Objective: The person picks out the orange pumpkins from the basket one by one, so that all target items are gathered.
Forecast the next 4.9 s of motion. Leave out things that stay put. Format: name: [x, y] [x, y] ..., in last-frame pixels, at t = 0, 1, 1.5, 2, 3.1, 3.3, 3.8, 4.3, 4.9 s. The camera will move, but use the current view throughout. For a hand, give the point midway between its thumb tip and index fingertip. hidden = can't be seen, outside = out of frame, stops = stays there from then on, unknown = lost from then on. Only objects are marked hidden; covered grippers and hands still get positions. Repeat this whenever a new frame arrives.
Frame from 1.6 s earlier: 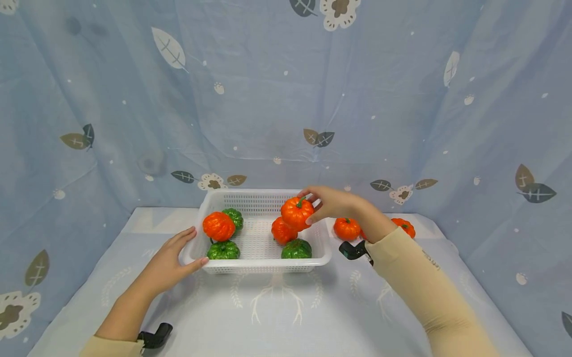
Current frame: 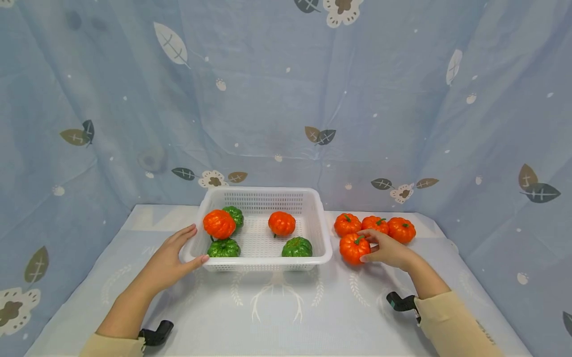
orange pumpkin: [282, 224] [282, 224] [282, 224] [282, 224] [281, 224] [280, 224] [280, 224] [280, 219] [288, 206]
right hand: [356, 247] [358, 248] [360, 237] [331, 222] [279, 218] [278, 217] [280, 220] [279, 216] [287, 205]

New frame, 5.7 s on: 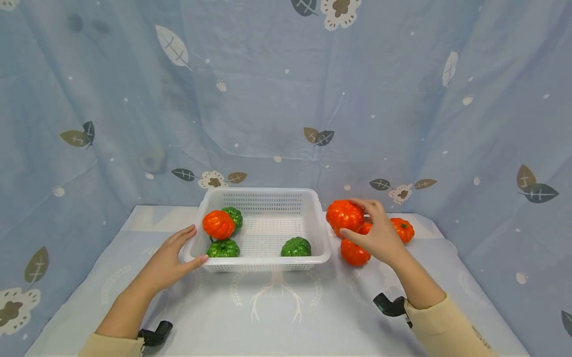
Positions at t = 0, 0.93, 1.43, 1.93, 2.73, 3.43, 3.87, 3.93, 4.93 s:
orange pumpkin: [344, 217] [393, 238] [399, 255] [395, 253] [391, 252] [386, 255] stops
right hand: [342, 215] [395, 236] [396, 247] [390, 248] [390, 252] [385, 253] [385, 253] [386, 253] [341, 219]

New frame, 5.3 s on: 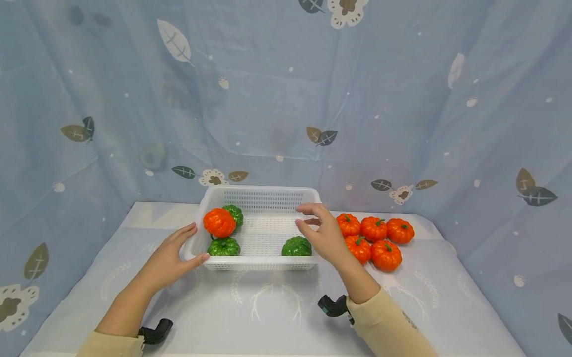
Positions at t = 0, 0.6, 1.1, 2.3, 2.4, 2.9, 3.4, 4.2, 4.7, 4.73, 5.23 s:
orange pumpkin: [219, 223] [219, 223] [218, 221] [218, 223] [218, 223] [235, 221] [276, 216] [361, 216] [399, 227] [402, 228] [424, 243]
right hand: [293, 217] [235, 214] [212, 215] [211, 218] [212, 217] [229, 215] [271, 210] [359, 209] [395, 220] [398, 220] [422, 235]

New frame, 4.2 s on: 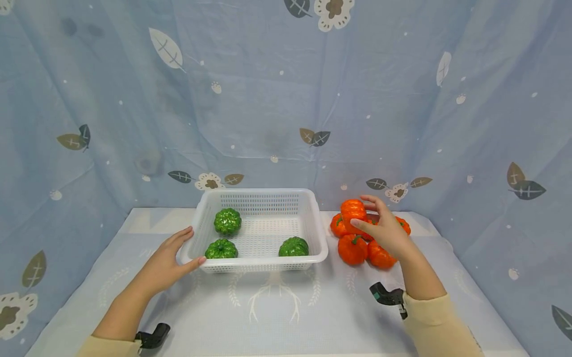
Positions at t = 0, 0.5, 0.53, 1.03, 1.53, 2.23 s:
orange pumpkin: [355, 215] [393, 225] [396, 226] [419, 240] [419, 247] hidden
right hand: [353, 208] [390, 217] [392, 218] [417, 232] [422, 245] unknown

